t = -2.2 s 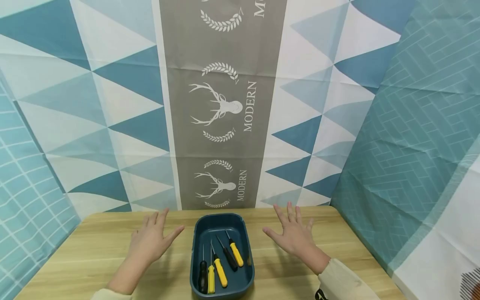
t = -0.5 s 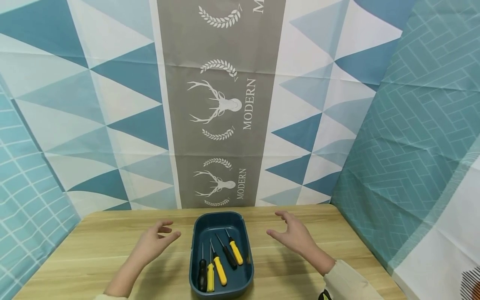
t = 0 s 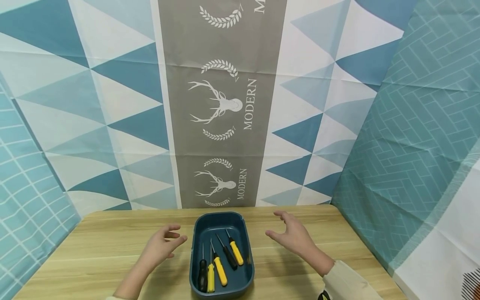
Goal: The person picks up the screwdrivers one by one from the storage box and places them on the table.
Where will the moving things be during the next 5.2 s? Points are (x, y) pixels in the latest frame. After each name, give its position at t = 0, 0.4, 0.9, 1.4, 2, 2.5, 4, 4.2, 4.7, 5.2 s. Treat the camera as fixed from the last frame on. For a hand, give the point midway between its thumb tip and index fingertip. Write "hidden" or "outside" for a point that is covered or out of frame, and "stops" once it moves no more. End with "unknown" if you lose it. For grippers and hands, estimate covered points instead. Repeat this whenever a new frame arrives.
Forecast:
left hand: (178, 234) (182, 238) (186, 244) (188, 246) stops
right hand: (266, 223) (265, 224) (266, 224) (266, 224) (264, 227) (261, 228) (250, 233) (249, 234) (246, 236) (243, 236)

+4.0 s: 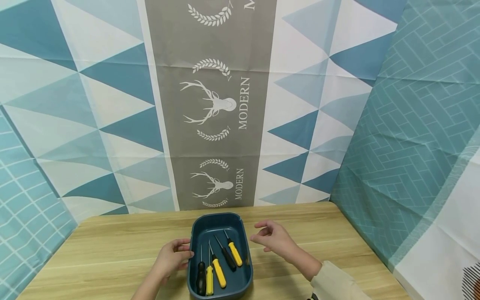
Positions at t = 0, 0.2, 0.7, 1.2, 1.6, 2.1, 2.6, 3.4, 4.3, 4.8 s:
right hand: (247, 234) (246, 235) (243, 237) (240, 237) (236, 239) (232, 241) (228, 244) (217, 251) (210, 260) (209, 263)

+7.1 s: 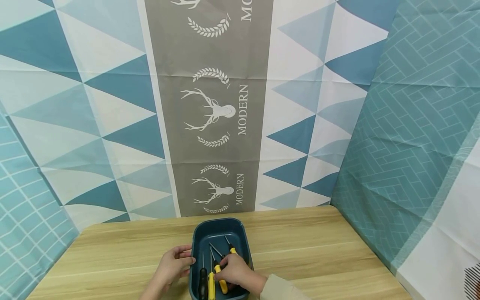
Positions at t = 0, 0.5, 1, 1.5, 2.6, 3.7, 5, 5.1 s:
yellow screwdriver with black collar: (220, 276) (220, 276) (220, 275) (221, 274) (220, 273) (221, 267) (229, 261) (230, 261)
right hand: (211, 277) (212, 278) (213, 279) (214, 280) (213, 277) (216, 271) (223, 265) (225, 264)

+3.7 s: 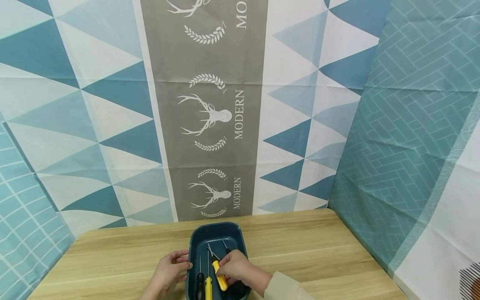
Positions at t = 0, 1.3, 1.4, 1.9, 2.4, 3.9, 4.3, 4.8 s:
yellow screwdriver with black collar: (218, 272) (226, 265) (227, 265) (231, 262) (233, 261) (238, 256) (239, 256) (242, 256)
right hand: (213, 275) (220, 269) (222, 268) (225, 266) (228, 265) (232, 260) (234, 260) (237, 259)

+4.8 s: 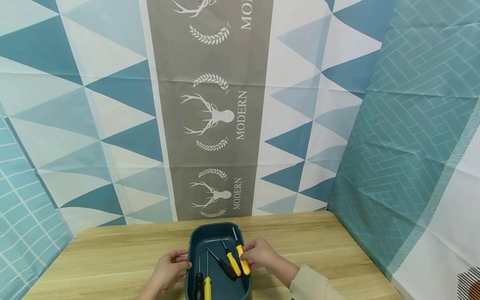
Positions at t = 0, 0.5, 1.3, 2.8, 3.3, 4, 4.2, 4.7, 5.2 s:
yellow screwdriver with black collar: (242, 256) (243, 256) (251, 252) (258, 259) (259, 259) (259, 262) stops
right hand: (237, 259) (238, 259) (245, 257) (254, 262) (255, 263) (254, 266) stops

